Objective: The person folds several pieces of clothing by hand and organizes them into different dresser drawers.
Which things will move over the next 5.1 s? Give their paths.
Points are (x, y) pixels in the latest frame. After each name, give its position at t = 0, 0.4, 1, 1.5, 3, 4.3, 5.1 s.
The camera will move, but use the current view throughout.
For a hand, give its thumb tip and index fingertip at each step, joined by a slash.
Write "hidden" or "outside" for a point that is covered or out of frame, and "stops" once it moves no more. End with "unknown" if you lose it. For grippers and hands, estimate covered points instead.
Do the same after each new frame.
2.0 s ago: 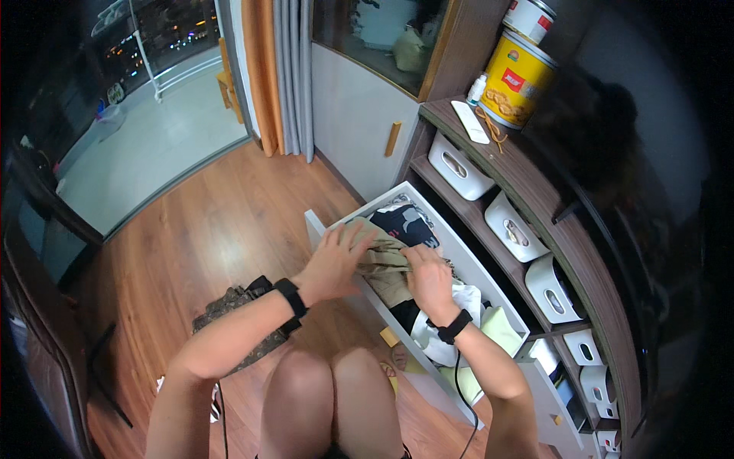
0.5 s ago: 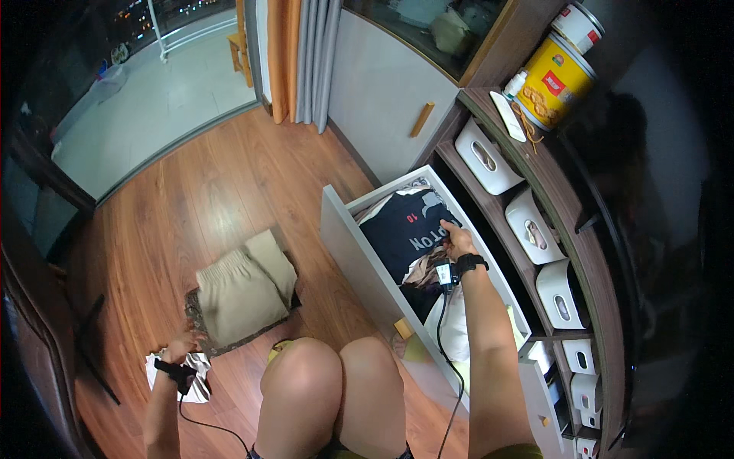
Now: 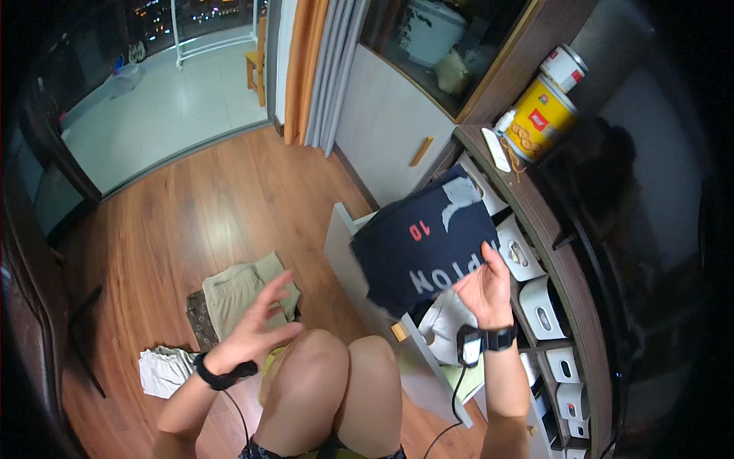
navy printed shirt: (422, 241) (429, 346) outside outside outside (526, 395) (471, 381)
left hand: (298, 326)/(287, 272) (364, 366)/(373, 335) outside outside (408, 456)/(437, 446) (304, 424)/(312, 396) (311, 407)/(300, 356)
right hand: (483, 241)/(457, 228) (494, 355)/(483, 322) outside outside outside (539, 385)/(540, 368) (468, 312)/(472, 297)

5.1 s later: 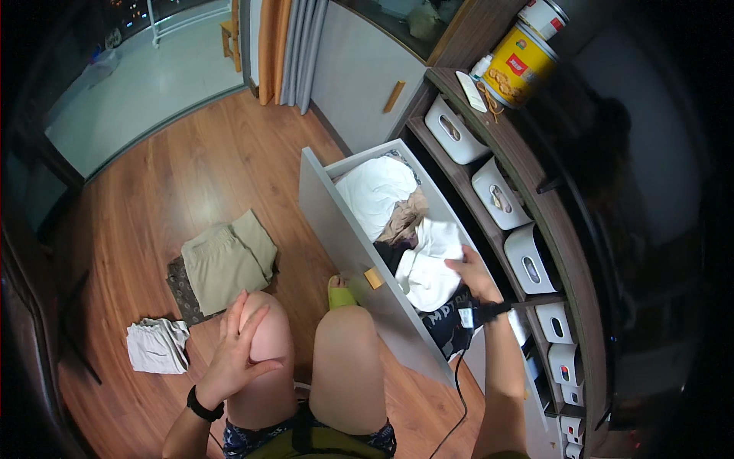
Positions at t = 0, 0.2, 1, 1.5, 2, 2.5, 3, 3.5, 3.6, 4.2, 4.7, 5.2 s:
navy printed shirt: (450, 321) (450, 321) (450, 321) (450, 321) (450, 321) (495, 340) (418, 364) (417, 335) (475, 322) (549, 213) (561, 268) (561, 268)
small off-white garment: (431, 264) (467, 258) (462, 313) (469, 316) (464, 316) (480, 379) (416, 429) (421, 387) (465, 377) (566, 232) (574, 239) (574, 239)
right hand: (446, 260)/(450, 245) (490, 260)/(481, 239) (463, 314)/(469, 302) (471, 303)/(498, 277) (467, 310)/(491, 270) (497, 358)/(508, 357) (426, 417)/(472, 370) (441, 383)/(444, 351) (488, 367)/(493, 338) (564, 243)/(568, 245) (444, 218)/(447, 208) (377, 189)/(386, 187)

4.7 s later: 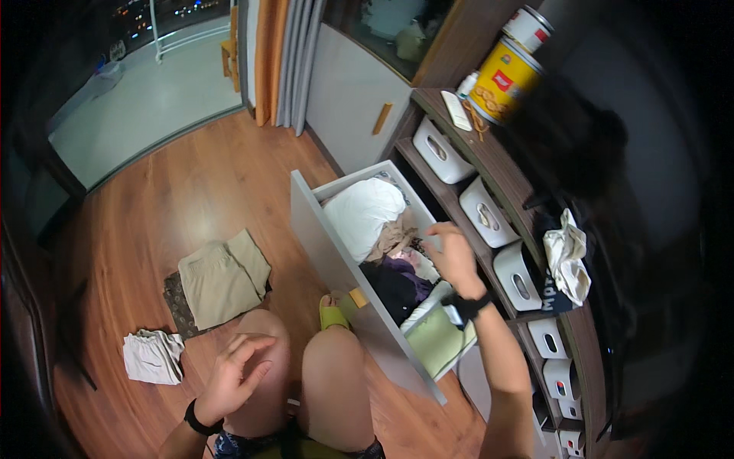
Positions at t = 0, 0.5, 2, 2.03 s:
large white garment: (364, 213) (366, 219) (307, 223) (306, 237)
left hand: (272, 365)/(273, 342) (240, 338)/(240, 321) (297, 281)/(303, 239) (295, 283)/(314, 244)
right hand: (436, 239)/(439, 230) (374, 211)/(384, 208) (495, 113)/(456, 108) (500, 118)/(459, 113)

